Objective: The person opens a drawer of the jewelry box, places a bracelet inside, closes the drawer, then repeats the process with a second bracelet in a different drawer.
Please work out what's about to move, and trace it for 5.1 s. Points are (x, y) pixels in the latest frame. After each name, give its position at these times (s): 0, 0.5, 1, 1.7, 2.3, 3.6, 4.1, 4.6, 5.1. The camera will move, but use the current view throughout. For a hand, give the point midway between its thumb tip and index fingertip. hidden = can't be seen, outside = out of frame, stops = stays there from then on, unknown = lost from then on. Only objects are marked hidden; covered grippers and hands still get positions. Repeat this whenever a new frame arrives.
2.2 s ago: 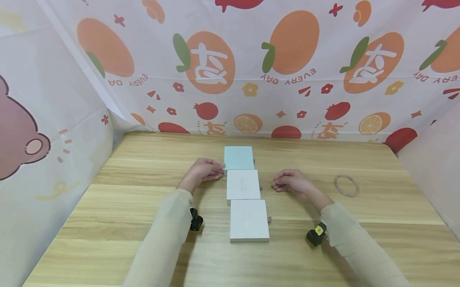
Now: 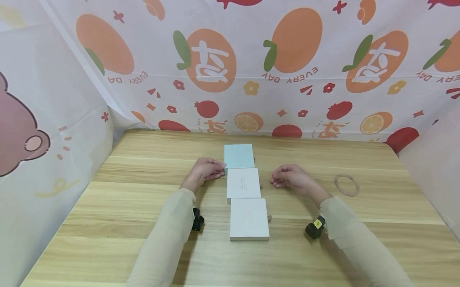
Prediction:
right hand: (261, 177) (261, 177) (261, 175) (254, 165) (248, 161) (247, 161) (251, 162) (254, 163) (259, 161)

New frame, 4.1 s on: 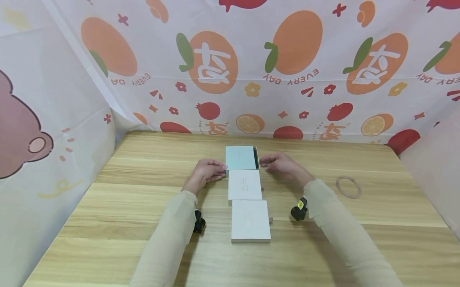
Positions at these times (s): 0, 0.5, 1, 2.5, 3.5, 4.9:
black-lined drawer of the light blue jewelry box: (256, 158) (258, 158) (261, 160) (266, 160) stops
right hand: (252, 163) (255, 164) (260, 163) (272, 162) (278, 160) (332, 165)

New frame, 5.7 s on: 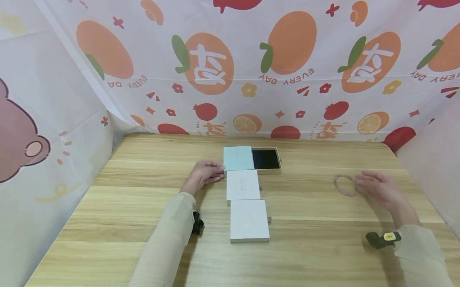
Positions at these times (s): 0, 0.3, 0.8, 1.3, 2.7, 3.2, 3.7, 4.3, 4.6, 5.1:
pale pink bracelet: (346, 185) (345, 185) (336, 183) (329, 182) (326, 182) (322, 183) (319, 181) (311, 178) (308, 175) (301, 168)
right hand: (351, 176) (352, 178) (343, 176) (333, 175) (331, 174) (326, 175) (321, 174) (314, 170) (310, 167) (301, 161)

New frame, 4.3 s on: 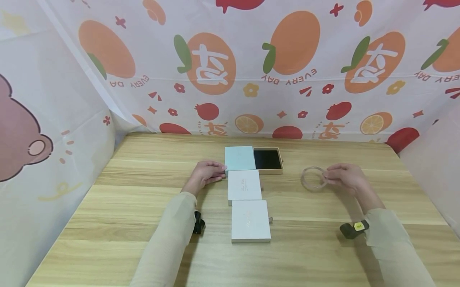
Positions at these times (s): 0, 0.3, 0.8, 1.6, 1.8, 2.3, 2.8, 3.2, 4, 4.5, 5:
pale pink bracelet: (313, 179) (309, 175) (303, 169) (291, 163) (286, 162) (281, 160) (274, 160) (271, 160) (267, 159) stops
right hand: (316, 171) (312, 168) (303, 162) (290, 155) (286, 155) (280, 152) (273, 151) (270, 151) (267, 151) (268, 153) (272, 152)

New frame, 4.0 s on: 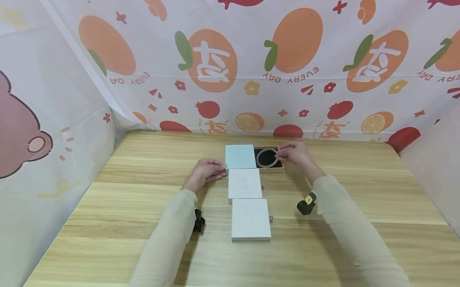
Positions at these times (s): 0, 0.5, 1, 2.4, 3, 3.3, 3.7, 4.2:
right hand: (268, 150) (269, 152) (273, 150) (275, 156) (273, 157) stops

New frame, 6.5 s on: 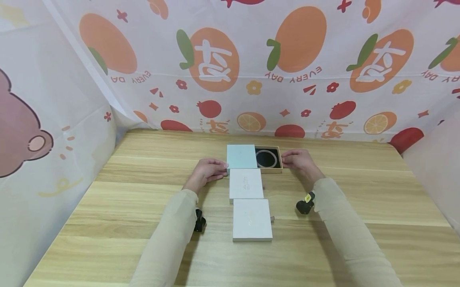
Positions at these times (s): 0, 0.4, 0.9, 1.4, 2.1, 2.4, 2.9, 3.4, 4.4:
black-lined drawer of the light blue jewelry box: (268, 159) (267, 158) (266, 158) (265, 158) (263, 158) (261, 158) (259, 158) (257, 157) hidden
right hand: (271, 159) (269, 158) (266, 158) (266, 157) (260, 156) (258, 156) (256, 157) (252, 157) (249, 158)

